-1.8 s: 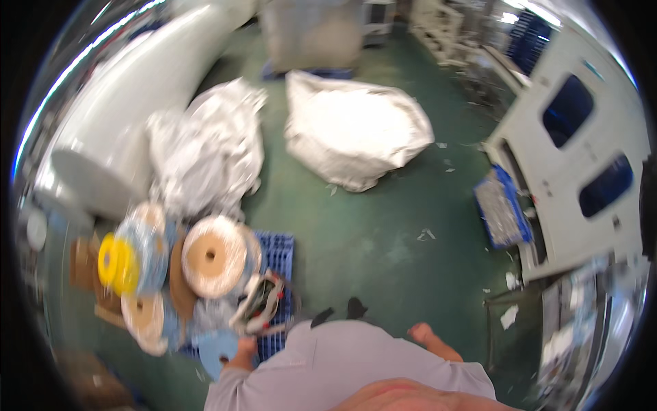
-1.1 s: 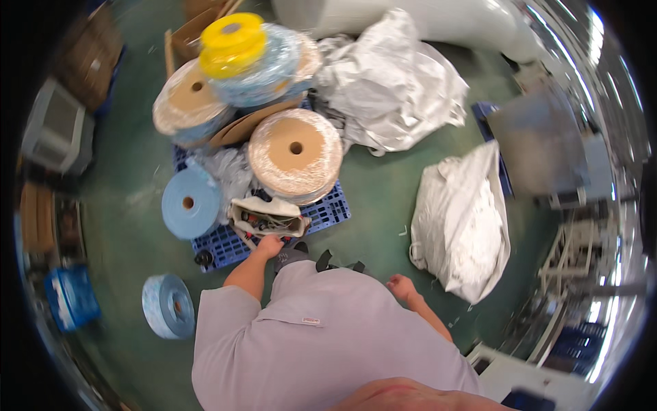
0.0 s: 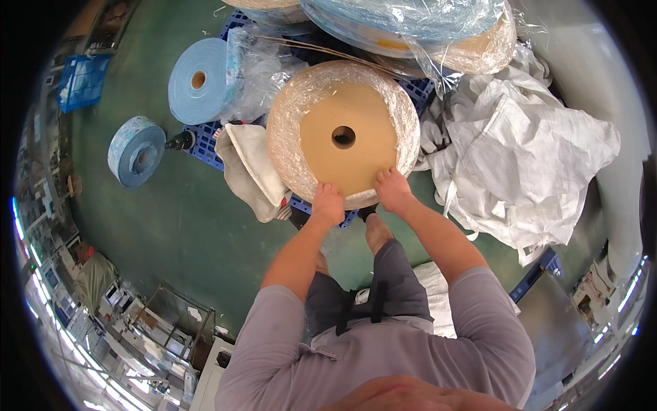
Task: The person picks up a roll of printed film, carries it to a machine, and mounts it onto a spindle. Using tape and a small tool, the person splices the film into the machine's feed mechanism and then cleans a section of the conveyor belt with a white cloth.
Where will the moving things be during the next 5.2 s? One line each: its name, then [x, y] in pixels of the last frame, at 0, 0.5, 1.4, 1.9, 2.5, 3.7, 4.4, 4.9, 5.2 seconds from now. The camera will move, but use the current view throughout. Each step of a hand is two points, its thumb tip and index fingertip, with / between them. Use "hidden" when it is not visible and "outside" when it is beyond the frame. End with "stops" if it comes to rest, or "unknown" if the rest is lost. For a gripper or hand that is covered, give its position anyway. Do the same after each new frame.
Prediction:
blue floral printed film roll: [343, 139] [343, 139] [343, 139] [348, 148] [359, 166] [335, 186] [296, 203] [288, 214] [288, 214]
clear plastic stretch wrap: [357, 195] [354, 203] [361, 207] [359, 150] [365, 149] [308, 170] [277, 197] [279, 204] [274, 219]
round brown cardboard disc: [344, 137] [344, 137] [344, 137] [355, 146] [367, 165] [299, 175] [181, 290] [180, 364] [180, 364]
left hand: [339, 210]/[338, 193] [333, 218]/[332, 214] [341, 241]/[329, 230] [367, 183]/[347, 159] [367, 214]/[359, 185] [300, 168]/[310, 169] [287, 244]/[278, 242] [294, 255]/[291, 255] [306, 265]/[291, 264]
right hand: [386, 196]/[380, 182] [383, 204]/[386, 201] [403, 217]/[411, 197] [407, 120]/[409, 124] [439, 180]/[431, 175] [351, 229]/[374, 228] [334, 188]/[359, 178] [301, 267]/[287, 254] [311, 276]/[311, 265]

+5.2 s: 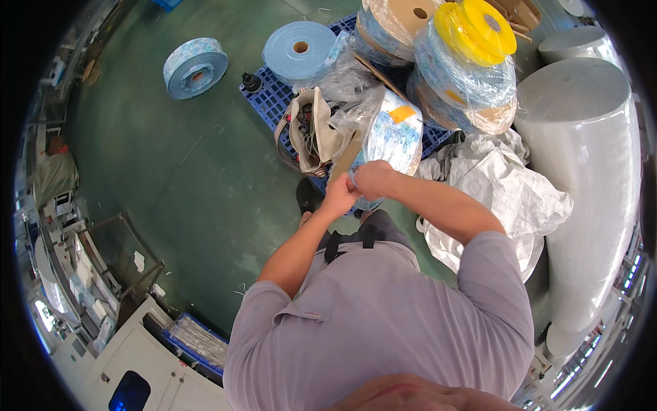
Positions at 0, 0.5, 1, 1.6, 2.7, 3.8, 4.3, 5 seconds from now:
blue floral printed film roll: [390, 139] [390, 139] [390, 139] [390, 139] [390, 139] [374, 144] [362, 156] [355, 163]
clear plastic stretch wrap: [372, 142] [380, 149] [372, 147] [375, 160] [430, 97] [410, 149] [390, 168] [389, 138]
stack of brown cardboard discs: [383, 78] [383, 78] [383, 78] [383, 78] [383, 78] [383, 78] [383, 78] [384, 92]
left hand: [359, 193]/[349, 188] [362, 202]/[356, 203] [363, 205]/[356, 198] [323, 221]/[320, 223] [327, 239]/[325, 232] [371, 195]/[367, 164] [358, 216]/[353, 185] [348, 222]/[343, 196]
right hand: [372, 193]/[372, 188] [422, 172]/[421, 161] [371, 206]/[371, 201] [417, 163]/[425, 159] [483, 113]/[485, 113] [404, 123]/[399, 119] [396, 150]/[394, 145] [407, 114]/[402, 116]

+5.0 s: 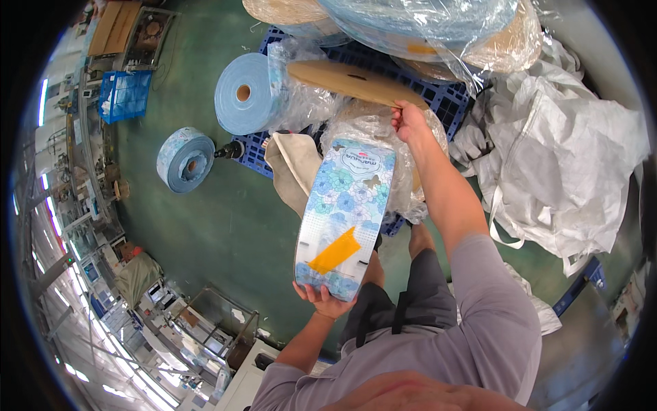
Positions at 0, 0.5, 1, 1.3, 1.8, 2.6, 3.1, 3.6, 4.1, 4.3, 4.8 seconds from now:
blue floral printed film roll: [344, 218] [346, 213] [352, 199] [359, 173] [404, 160] [469, 138] [470, 150] [390, 187] [418, 204] [395, 243] [273, 291]
clear plastic stretch wrap: [388, 144] [406, 175] [403, 233] [393, 235] [362, 297] [480, 241] [548, 249] hidden hidden hidden hidden
round brown cardboard disc: hidden hidden hidden hidden [315, 161] [311, 112] stops
left hand: [357, 292]/[325, 285] [360, 291]/[327, 282] [363, 274]/[331, 251] [372, 232]/[359, 182] [471, 183]/[463, 128] [467, 178]/[444, 99] [453, 195]/[424, 131] [371, 164]/[389, 173] [380, 197]/[396, 195] [357, 235]/[379, 234] [256, 319]/[261, 305]
right hand: [395, 99]/[389, 106] [389, 138]/[389, 133] [404, 209]/[407, 213] [394, 220]/[395, 219] [364, 303]/[366, 302] [526, 240]/[529, 241] [489, 174]/[472, 174] [436, 169]/[414, 178] [431, 195]/[411, 198] [403, 239]/[379, 247] [264, 274]/[269, 280]

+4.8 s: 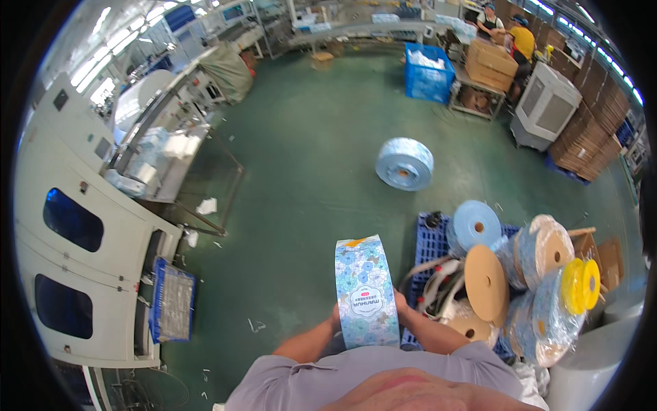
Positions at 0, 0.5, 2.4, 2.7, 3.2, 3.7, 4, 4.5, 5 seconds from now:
blue floral printed film roll: [365, 293] [334, 215] [352, 75] [348, 70] [347, 73] [351, 67] [350, 53] [358, 63] [363, 36]
left hand: [351, 289]/[371, 291] [315, 196]/[335, 196] unknown
right hand: [390, 284]/[376, 287] [354, 197]/[340, 203] [358, 45]/[353, 48] [357, 45]/[352, 46] [351, 70]/[351, 73] [362, 59]/[361, 61] [350, 50]/[350, 51] [351, 48]/[354, 49] [358, 53]/[361, 55]

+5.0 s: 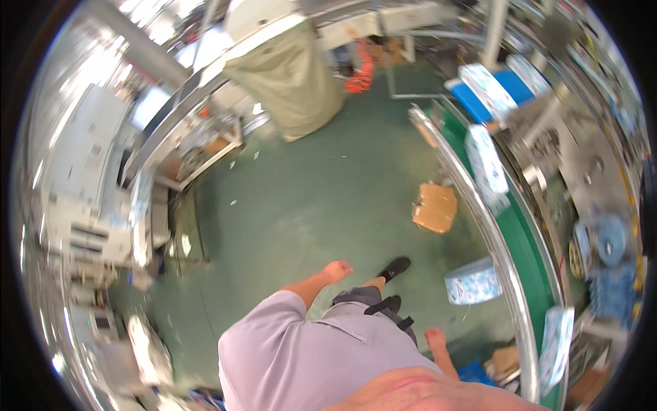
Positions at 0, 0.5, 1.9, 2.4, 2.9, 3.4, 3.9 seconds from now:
left hand: [351, 270]/[346, 270] [317, 295]/[314, 297] [270, 293]/[271, 294] [340, 263]/[338, 261] [350, 269]/[354, 264] [332, 222]/[336, 221] [349, 203]/[352, 203]
right hand: [425, 332]/[425, 337] [451, 334]/[454, 335] [409, 319]/[414, 318] [399, 360]/[400, 359] [414, 305]/[417, 306] [407, 237]/[414, 237] [429, 211]/[436, 207]

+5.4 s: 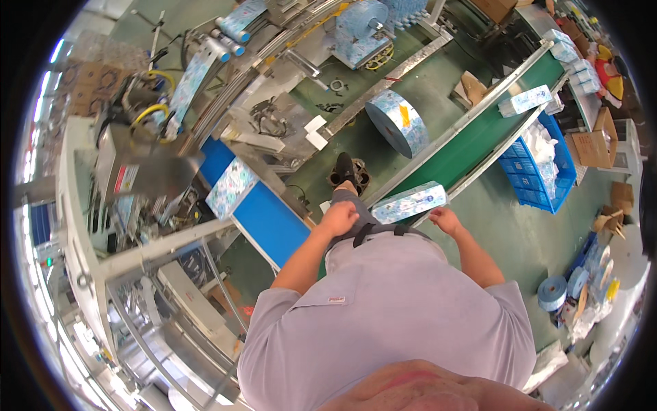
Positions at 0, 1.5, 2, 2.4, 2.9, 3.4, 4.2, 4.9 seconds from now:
blue floral printed film roll: [397, 123] [397, 123] [397, 123] [399, 119] [398, 119] [380, 113] [339, 77] [328, 78]
left hand: [357, 215]/[353, 211] [352, 97]/[353, 94] [377, 105]/[379, 102] [394, 108]/[402, 100] [399, 113]/[401, 106] [368, 108]/[363, 99] [326, 84]/[312, 73] [315, 95]/[307, 74]
right hand: [430, 217]/[432, 216] [406, 137]/[407, 141] [399, 141]/[396, 141] [396, 142]/[393, 137] [403, 133]/[401, 126] [398, 123]/[390, 117] [355, 78]/[343, 79] [336, 74]/[324, 79]

